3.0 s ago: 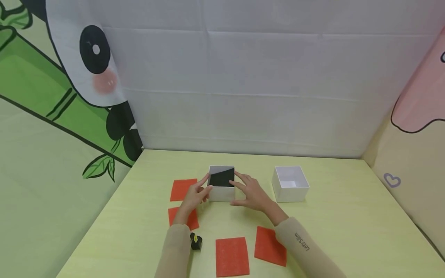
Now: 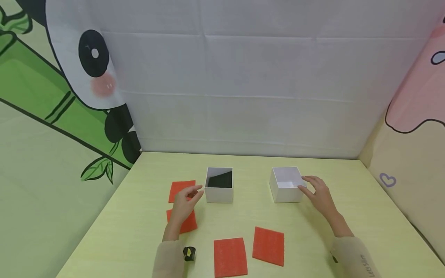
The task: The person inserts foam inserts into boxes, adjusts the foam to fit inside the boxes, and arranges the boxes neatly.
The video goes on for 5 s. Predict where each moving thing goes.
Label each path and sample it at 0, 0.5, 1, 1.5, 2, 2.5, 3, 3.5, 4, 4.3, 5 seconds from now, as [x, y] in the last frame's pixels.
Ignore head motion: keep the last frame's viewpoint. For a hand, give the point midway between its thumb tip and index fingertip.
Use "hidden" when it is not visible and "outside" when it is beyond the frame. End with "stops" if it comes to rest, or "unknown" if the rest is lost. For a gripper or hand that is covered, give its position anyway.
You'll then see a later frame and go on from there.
left hand: [197, 188] [194, 190] [193, 190] [187, 191] [182, 189] [183, 190] [181, 191] [181, 191] [180, 188] [179, 187] [170, 184]

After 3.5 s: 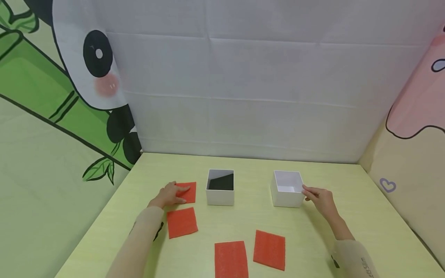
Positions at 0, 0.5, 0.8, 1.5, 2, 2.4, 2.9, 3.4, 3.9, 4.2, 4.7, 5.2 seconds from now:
red foam square: [187, 192] [187, 192] [186, 193] [182, 193] [176, 190] [179, 183] [197, 175] [227, 173] [253, 175] [266, 176] [279, 177] [284, 177]
left hand: [182, 194] [181, 190] [180, 189] [171, 186] [159, 181] [164, 177] [180, 168] [208, 166] [235, 169] [248, 170] [262, 171] [267, 172]

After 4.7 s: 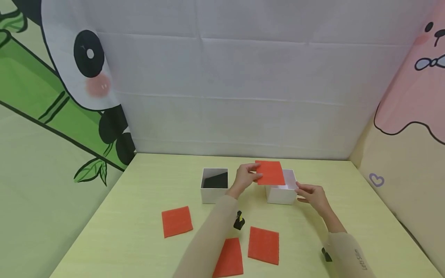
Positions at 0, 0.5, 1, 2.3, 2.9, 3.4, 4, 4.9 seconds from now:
red foam square: [270, 173] [274, 174] [279, 176] [282, 178] stops
left hand: [255, 169] [260, 170] [263, 171] [266, 173] [266, 172] [272, 180] [273, 182] [274, 184]

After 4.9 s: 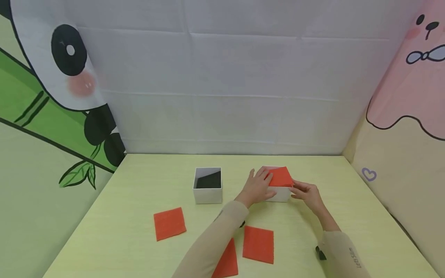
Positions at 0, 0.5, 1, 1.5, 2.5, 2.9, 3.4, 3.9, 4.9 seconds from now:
left hand: [268, 182] [278, 187] [278, 187] [283, 187] [282, 190] [283, 186] [282, 186] [281, 183] [273, 187]

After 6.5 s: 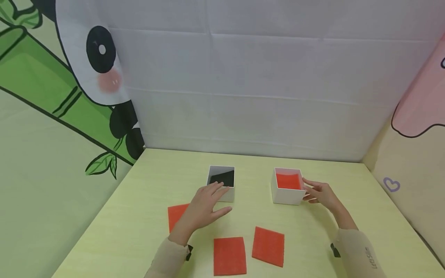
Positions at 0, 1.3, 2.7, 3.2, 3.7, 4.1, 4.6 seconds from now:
red foam square: [177, 215] [177, 215] [186, 218] [192, 220] [204, 212] [221, 203] [235, 201]
left hand: [224, 198] [183, 215] [176, 214] [184, 210] [196, 206] [207, 201] [221, 196]

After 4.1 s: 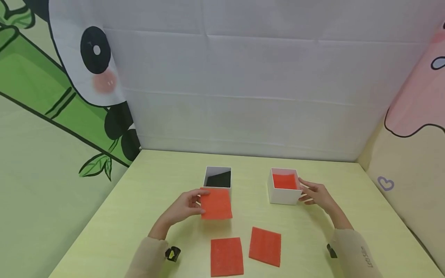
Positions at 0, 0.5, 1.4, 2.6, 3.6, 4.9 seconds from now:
red foam square: [216, 203] [232, 200] [263, 184] [284, 178] [285, 179] [286, 182]
left hand: [203, 202] [217, 196] [249, 180] [270, 174] [273, 179] [276, 186]

